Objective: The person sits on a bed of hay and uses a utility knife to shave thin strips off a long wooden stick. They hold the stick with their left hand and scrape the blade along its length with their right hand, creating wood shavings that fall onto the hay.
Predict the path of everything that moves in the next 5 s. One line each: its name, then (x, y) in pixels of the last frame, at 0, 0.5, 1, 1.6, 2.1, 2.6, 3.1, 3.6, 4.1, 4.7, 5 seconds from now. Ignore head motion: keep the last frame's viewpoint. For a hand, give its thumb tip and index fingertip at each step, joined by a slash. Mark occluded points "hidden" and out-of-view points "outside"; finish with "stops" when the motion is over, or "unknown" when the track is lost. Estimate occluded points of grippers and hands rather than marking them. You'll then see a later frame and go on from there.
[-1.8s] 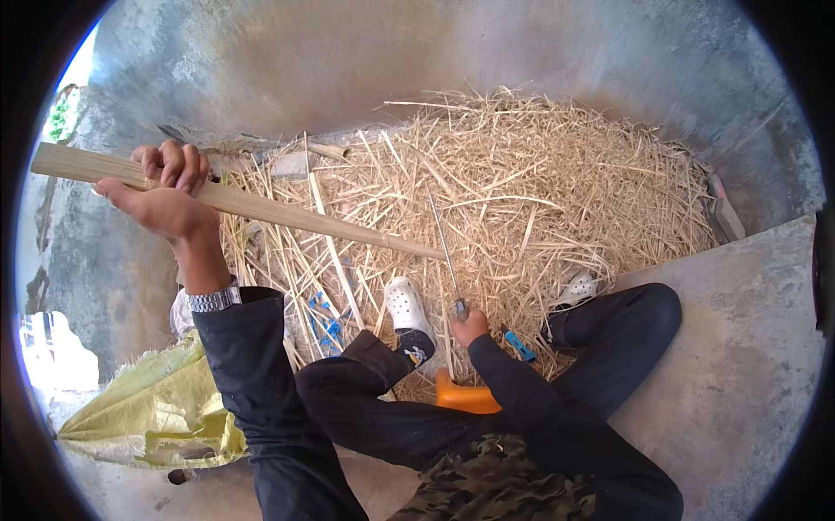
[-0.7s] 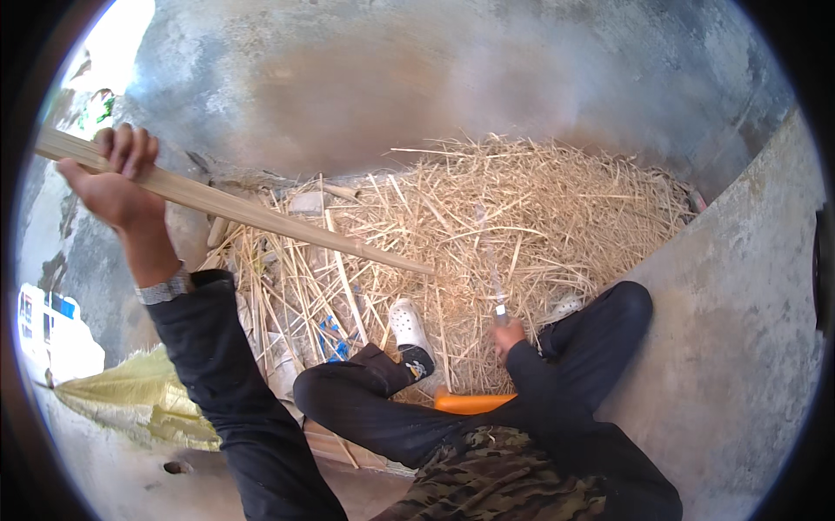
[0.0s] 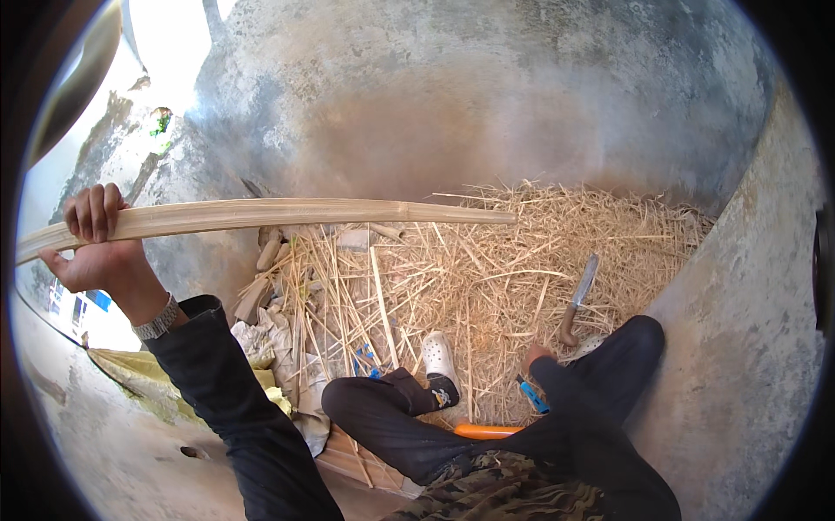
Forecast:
long flat bamboo stick: (307, 211) (359, 154) (402, 162) (444, 207) (432, 218) (383, 230) (411, 263) (469, 272) (463, 298) (474, 290) (445, 290)
blue utility knife: (532, 396) (523, 376) (511, 352) (425, 334) (429, 299) (409, 346) (422, 333) (458, 322) (451, 325) (491, 344) (564, 325)
left hand: (48, 245)/(77, 233) (158, 129)/(197, 128) (232, 145)/(267, 152) (287, 155)/(330, 172) (312, 178)/(350, 193) (261, 202)/(310, 214) (317, 238)/(350, 250) (358, 247)/(386, 258) (359, 278)/(382, 287) (315, 320)/(337, 322) (300, 331)/(325, 334)
right hand: (527, 365)/(534, 359) (529, 398)/(536, 394) (509, 360)/(518, 360) (407, 321)/(395, 294) (405, 309)/(418, 300) (386, 346)/(413, 306) (395, 339)/(406, 312) (425, 349)/(416, 324) (417, 357)/(412, 331) (459, 363)/(463, 353) (552, 322)/(559, 321)

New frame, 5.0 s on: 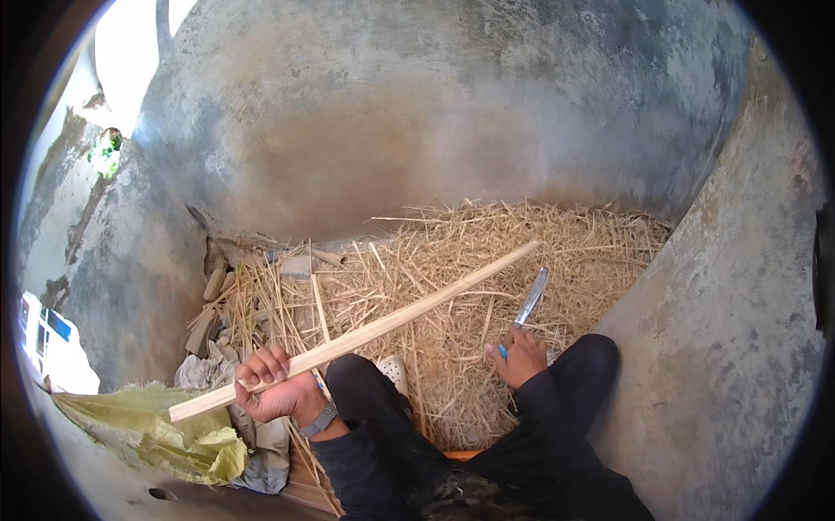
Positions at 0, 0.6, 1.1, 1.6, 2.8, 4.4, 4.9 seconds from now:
long flat bamboo stick: (372, 331) (404, 320) (442, 316) (460, 325) (399, 307) (414, 306) (427, 319)
blue utility knife: (504, 352) (478, 289) (496, 285) (501, 294) (464, 253) (470, 270) (460, 283)
left hand: (231, 382)/(256, 384) (219, 422)/(240, 421) (389, 437)/(384, 445) (469, 328)/(466, 332) (412, 287)/(420, 286) (430, 286)/(437, 296) (441, 317)/(445, 318)
right hand: (492, 348)/(500, 346) (493, 261)/(478, 269) (510, 254)/(487, 259) (498, 262)/(483, 276) (446, 257)/(466, 260) (459, 275)/(477, 269) (443, 286)/(478, 289)

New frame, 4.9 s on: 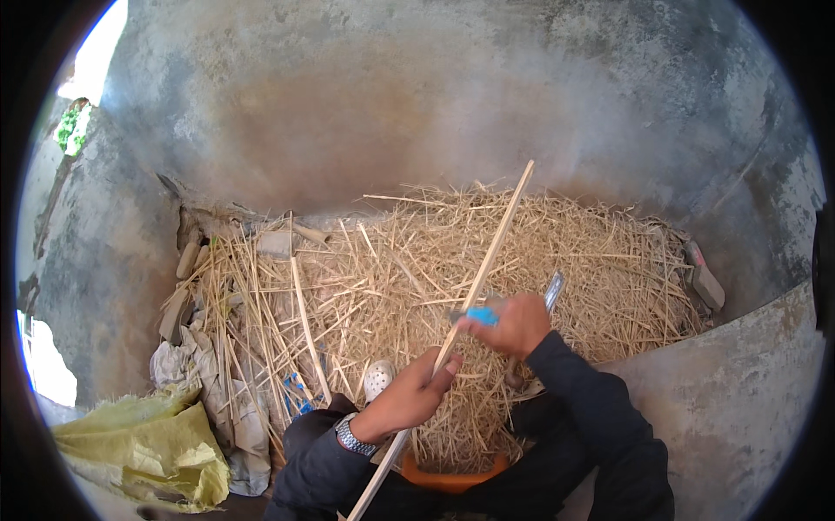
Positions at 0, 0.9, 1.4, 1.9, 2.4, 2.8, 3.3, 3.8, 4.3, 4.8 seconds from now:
long flat bamboo stick: (438, 365) (436, 359) (443, 372) (438, 390) (452, 399) (470, 400) (502, 373) (473, 356) (463, 349) (455, 339)
blue utility knife: (483, 317) (498, 280) (456, 371) (466, 363) (507, 303) (537, 264) (570, 229) (551, 250) (522, 279) (501, 297)
left hand: (458, 367)/(461, 362) (444, 379)/(448, 370) (450, 413)/(456, 406) (442, 431)/(444, 420) (450, 457)/(450, 441) (463, 465)/(464, 447) (481, 448)/(485, 437) (469, 368)/(480, 385) (479, 347)/(483, 335) (466, 355)/(476, 333)
right hand: (462, 323)/(501, 321) (468, 301)/(504, 309) (445, 374)/(482, 359) (451, 381)/(490, 363) (480, 323)/(511, 328) (518, 272)/(542, 288) (557, 225)/(578, 246) (565, 216)/(572, 255) (488, 303)/(524, 307) (483, 305)/(519, 311)

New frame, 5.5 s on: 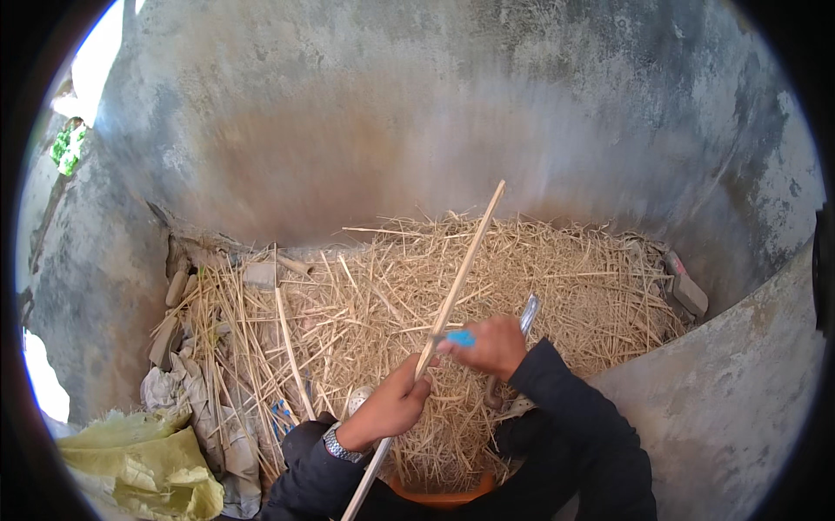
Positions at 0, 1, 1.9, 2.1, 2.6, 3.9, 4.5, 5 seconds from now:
long flat bamboo stick: (421, 367) (423, 369) (432, 368) (446, 375) (464, 382) (423, 365) (450, 368) (453, 371)
blue utility knife: (461, 339) (457, 334) (498, 277) (533, 251) (566, 255) (460, 344) (518, 271) (525, 260)
left hand: (433, 377)/(439, 357) (425, 402)/(430, 384) (422, 418)/(429, 397) (428, 433)/(435, 413) (446, 428)/(458, 410) (432, 382)/(443, 368) (445, 406)/(453, 390) (445, 429)/(454, 413)
right hand: (444, 340)/(480, 339) (443, 337)/(479, 339) (472, 290)/(507, 303) (513, 251)/(536, 274) (554, 247)/(576, 271) (443, 345)/(475, 343) (489, 279)/(516, 296) (502, 263)/(529, 281)

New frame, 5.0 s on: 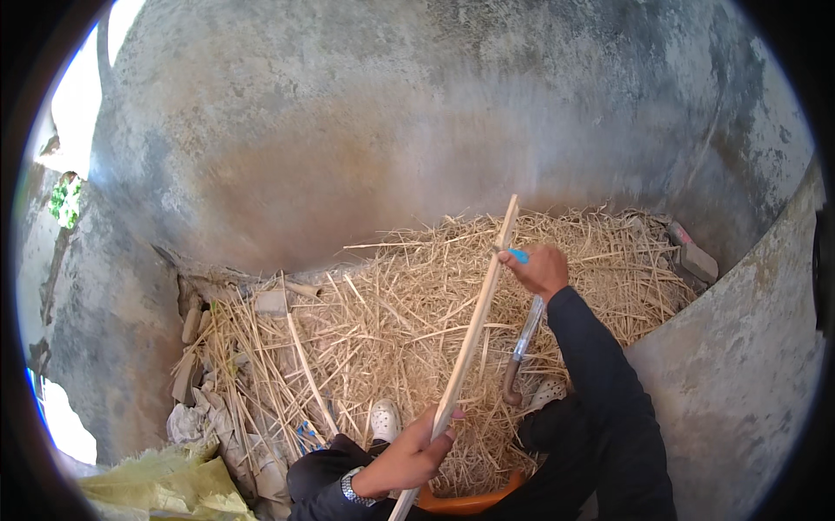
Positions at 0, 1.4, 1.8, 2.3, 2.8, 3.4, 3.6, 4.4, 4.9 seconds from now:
long flat bamboo stick: (458, 375) (423, 376) (416, 375) (410, 363) (429, 362) (446, 380) (415, 347) (419, 377) (430, 378)
blue utility knife: (519, 257) (470, 298) (473, 277) (445, 325) (489, 265) (536, 239) (572, 241) (462, 301) (483, 289)
left hand: (455, 432)/(463, 416) (432, 391)/(445, 381) (423, 395)/(428, 382) (410, 410)/(411, 389) (419, 426)/(421, 404) (427, 445)/(432, 424) (402, 431)/(414, 411) (423, 415)/(434, 393) (429, 433)/(441, 412)
right hand: (496, 263)/(528, 276) (438, 320)/(471, 318) (439, 298)/(481, 307) (422, 333)/(463, 326) (465, 265)/(500, 281) (536, 230)/(558, 254) (557, 219)/(569, 251) (436, 319)/(476, 324) (464, 292)/(503, 304)

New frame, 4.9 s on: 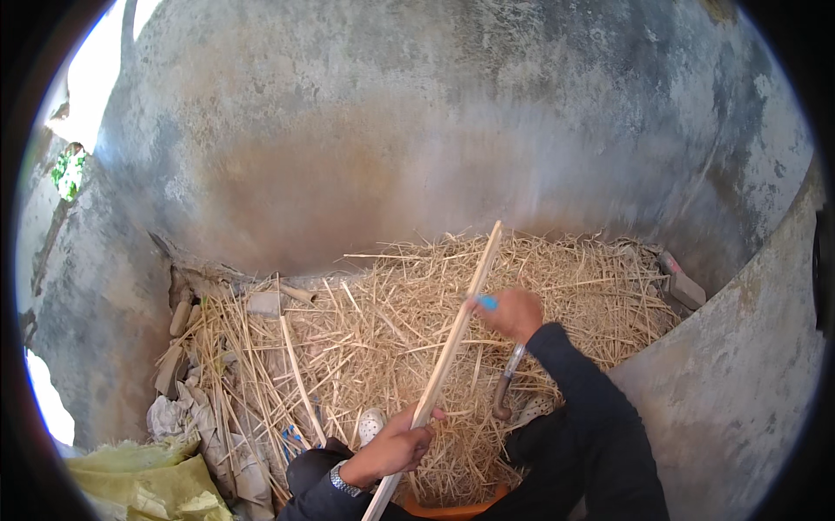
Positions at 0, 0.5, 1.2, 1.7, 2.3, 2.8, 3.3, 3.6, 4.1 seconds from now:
long flat bamboo stick: (434, 384) (454, 384) (408, 391) (413, 393) (431, 382) (443, 373) (453, 382) (460, 384) (424, 379)
blue utility knife: (488, 303) (524, 267) (437, 367) (448, 340) (466, 331) (497, 294) (520, 270) (543, 261) (458, 341)
left hand: (431, 437)/(443, 418) (431, 455)/(444, 434) (409, 410)/(428, 410) (421, 429)/(425, 401) (427, 449)/(437, 416) (428, 452)/(436, 422) (435, 462)/(445, 435) (434, 455)/(444, 434) (426, 424)/(434, 418)
right hand: (471, 305)/(504, 319) (502, 263)/(530, 287) (423, 364)/(465, 361) (429, 356)/(469, 353) (450, 337)/(486, 341) (475, 301)/(508, 313) (506, 269)/(535, 289) (523, 257)/(547, 281) (438, 349)/(475, 345)

